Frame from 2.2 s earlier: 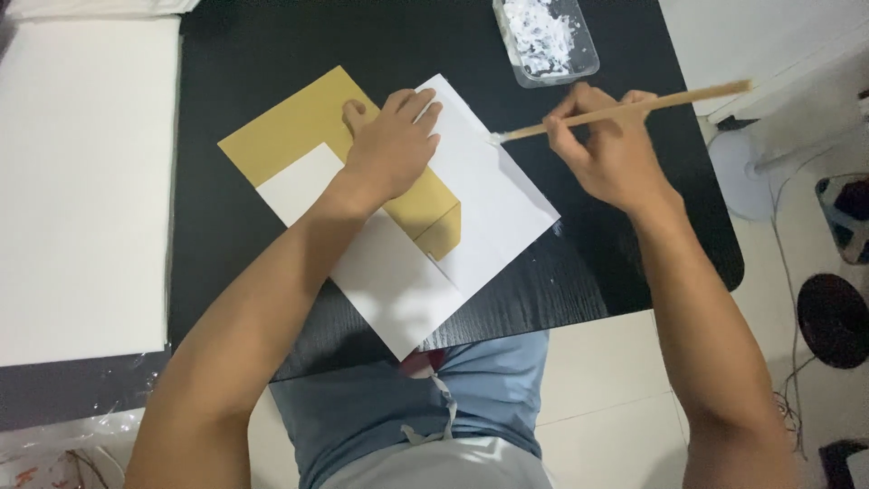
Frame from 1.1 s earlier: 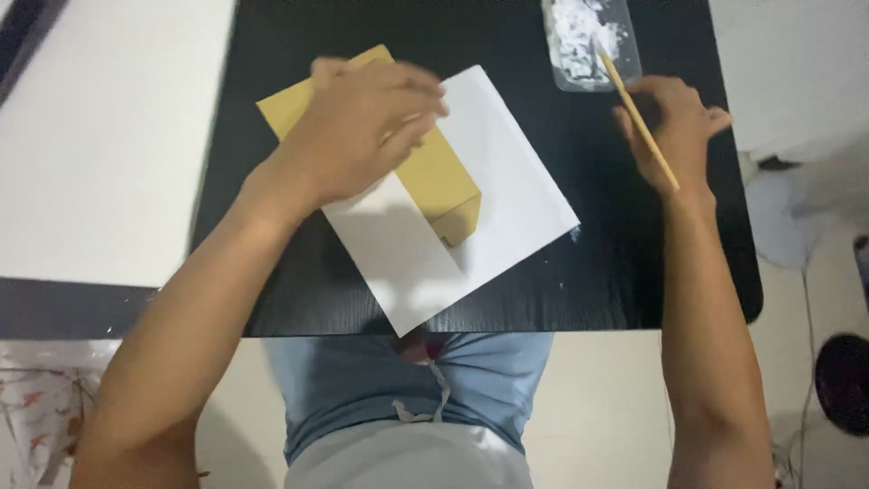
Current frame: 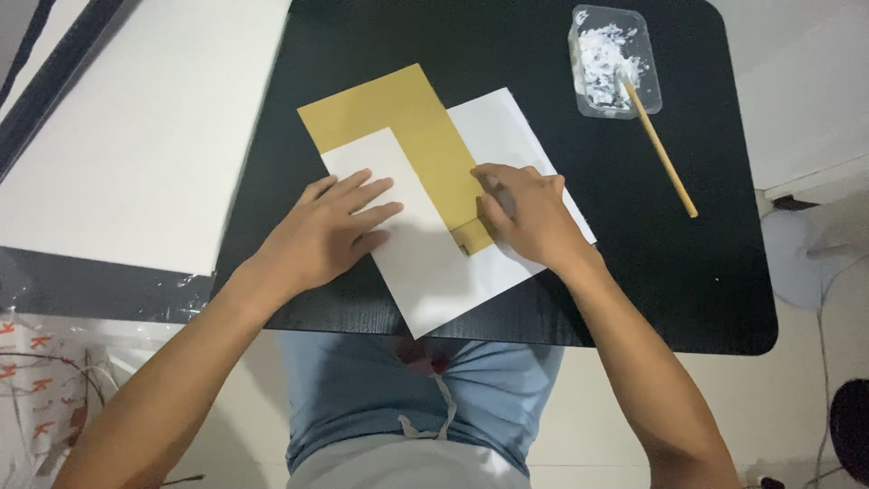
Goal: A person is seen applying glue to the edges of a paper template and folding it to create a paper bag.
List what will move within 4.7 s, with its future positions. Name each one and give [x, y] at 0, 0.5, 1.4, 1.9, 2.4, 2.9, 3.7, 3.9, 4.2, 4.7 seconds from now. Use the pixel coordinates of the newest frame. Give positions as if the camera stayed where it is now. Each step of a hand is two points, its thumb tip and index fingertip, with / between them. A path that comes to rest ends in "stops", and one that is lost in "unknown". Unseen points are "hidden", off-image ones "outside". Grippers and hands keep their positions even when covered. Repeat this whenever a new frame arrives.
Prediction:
white paper sheet: [448, 215] [447, 224] [436, 306] [447, 257] [457, 221] [464, 198] [467, 198] [465, 198] [462, 199] [444, 214]
yellow-brown cardboard template: [403, 164] [397, 175] [399, 248] [398, 213] [396, 186] [399, 170] stops
left hand: [381, 237]/[398, 214] [380, 254]/[392, 232] [362, 307]/[387, 295] [398, 261]/[404, 234] [399, 273]/[416, 256] [409, 255]/[426, 235] [413, 258]/[429, 237] [421, 268]/[431, 242] stops
right hand: [483, 197]/[478, 171] [592, 277]/[579, 269] [631, 292]/[557, 289] [580, 182]/[561, 182] [567, 125]/[558, 138] [559, 119]/[560, 135] [536, 125]/[546, 135] [537, 129]/[540, 137] [527, 139]/[532, 142] [466, 207]/[466, 206]

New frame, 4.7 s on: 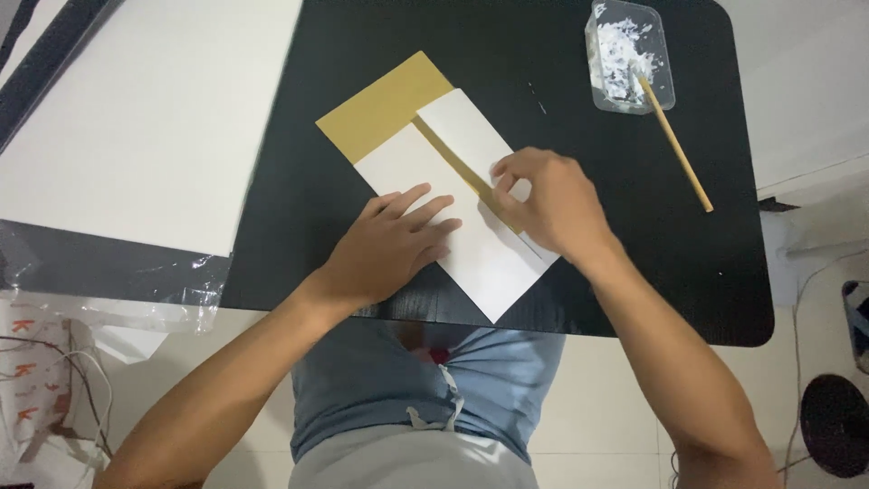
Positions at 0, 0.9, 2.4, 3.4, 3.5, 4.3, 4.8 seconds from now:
yellow-brown cardboard template: [428, 155] [425, 158] [407, 165] [427, 161] stops
left hand: [446, 249]/[456, 228] [448, 248]/[458, 229] [394, 245]/[400, 242] [393, 172]/[403, 155] [396, 170]/[403, 157] [426, 184]/[424, 165] [458, 331]/[476, 305]
right hand: [494, 194]/[495, 192] [487, 211]/[487, 212] [575, 174]/[574, 180] [499, 240]/[510, 204] [501, 238]/[513, 204] [501, 239]/[513, 202] [496, 235]/[520, 196]

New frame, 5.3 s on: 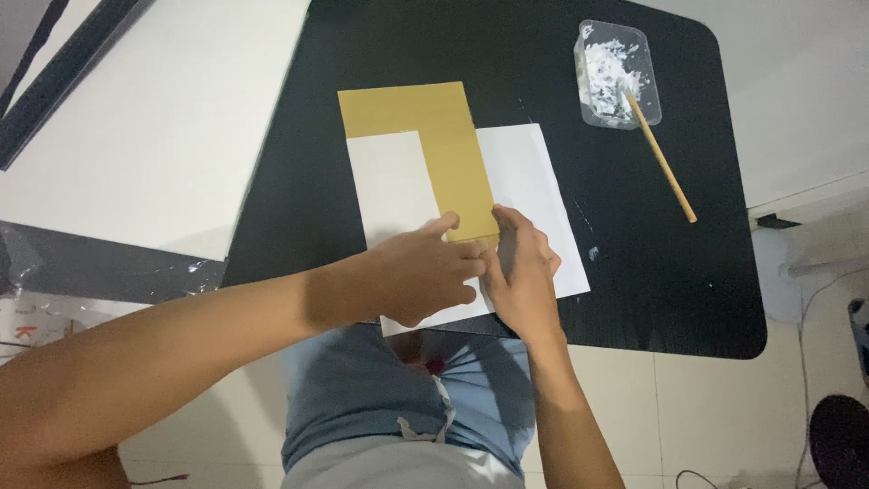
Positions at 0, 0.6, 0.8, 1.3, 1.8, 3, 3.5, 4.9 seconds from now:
white paper sheet: [459, 225] [458, 225] [452, 224] [422, 228] [441, 230] [436, 215] [435, 216] [442, 217]
left hand: [427, 302]/[457, 298] [395, 281]/[411, 293] [343, 289]/[354, 292] [317, 342]/[325, 328] [376, 274]/[376, 217] [359, 229]/[376, 214] [368, 233]/[378, 219] [378, 216]/[372, 203]
right hand: [482, 243]/[501, 205] [476, 243]/[498, 208] [472, 248]/[492, 213] [468, 251]/[484, 215] [486, 242]/[507, 215] [489, 233]/[490, 213] [486, 236]/[488, 211] [472, 245]/[497, 218]

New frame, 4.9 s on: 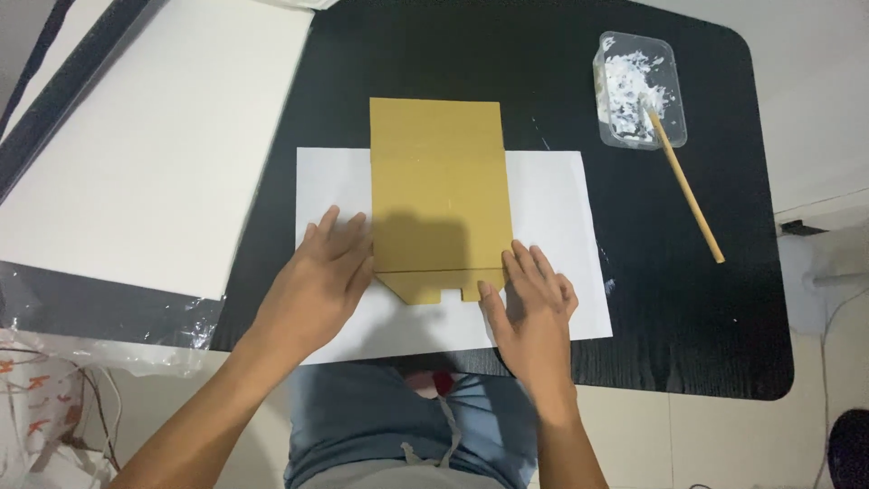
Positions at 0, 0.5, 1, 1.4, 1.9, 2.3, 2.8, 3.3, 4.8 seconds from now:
white paper sheet: [445, 250] [445, 250] [445, 250] [445, 250] [445, 250] [445, 250] [445, 250] [447, 251] [483, 249]
left hand: [379, 258]/[374, 240] [376, 258]/[372, 245] [363, 264]/[338, 214] [358, 267]/[329, 218] [380, 287]/[367, 250] [379, 289]/[373, 265] [359, 305]/[344, 261] [334, 365]/[346, 315] [431, 221]/[426, 242]

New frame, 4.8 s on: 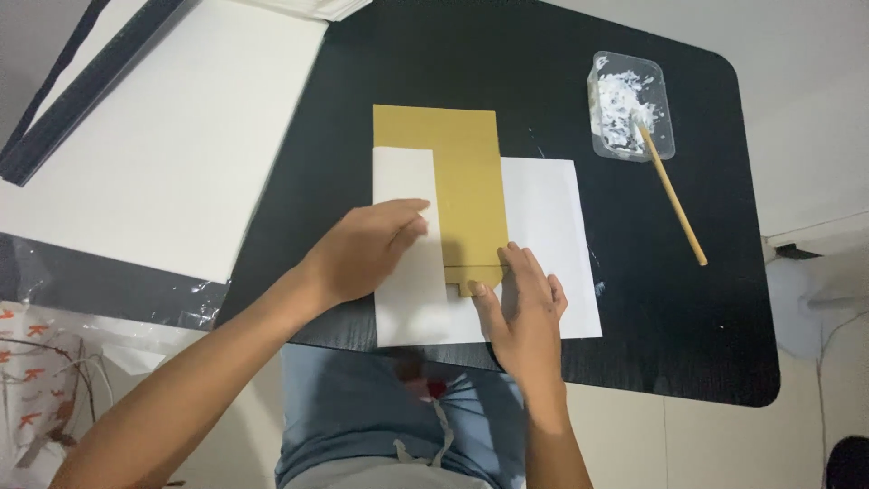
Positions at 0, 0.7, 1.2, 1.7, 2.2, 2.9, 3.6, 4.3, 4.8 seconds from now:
white paper sheet: [478, 247] [478, 249] [479, 246] [479, 246] [473, 292] [465, 299] [487, 235] [490, 234] [478, 243]
yellow-brown cardboard template: [439, 200] [439, 200] [439, 200] [439, 200] [438, 235] [425, 242] [422, 198] [427, 200] [441, 202]
left hand: [429, 212]/[423, 235] [413, 256]/[425, 208] [417, 267]/[433, 218] [415, 259]/[431, 220] [404, 290]/[430, 253] [395, 296]/[418, 266] [428, 273]/[433, 235] [413, 271]/[429, 251] [434, 276]/[452, 253]
right hand: [477, 289]/[504, 253] [474, 286]/[502, 254] [392, 341]/[393, 299] [406, 379]/[402, 343] [524, 408]/[518, 362] [646, 302]/[572, 316] [597, 169]/[583, 184] [581, 171]/[584, 189] [499, 220]/[499, 217]

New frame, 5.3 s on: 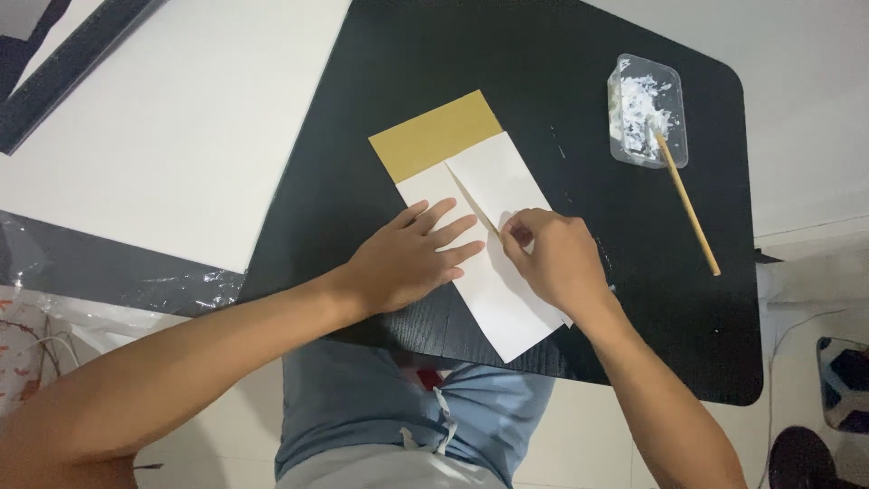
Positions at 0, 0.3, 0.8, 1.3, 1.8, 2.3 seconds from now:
left hand: [460, 272]/[479, 246] [459, 271]/[481, 244] [460, 273]/[479, 246] [459, 273]/[476, 243] [459, 272]/[466, 237] [464, 275]/[467, 230]

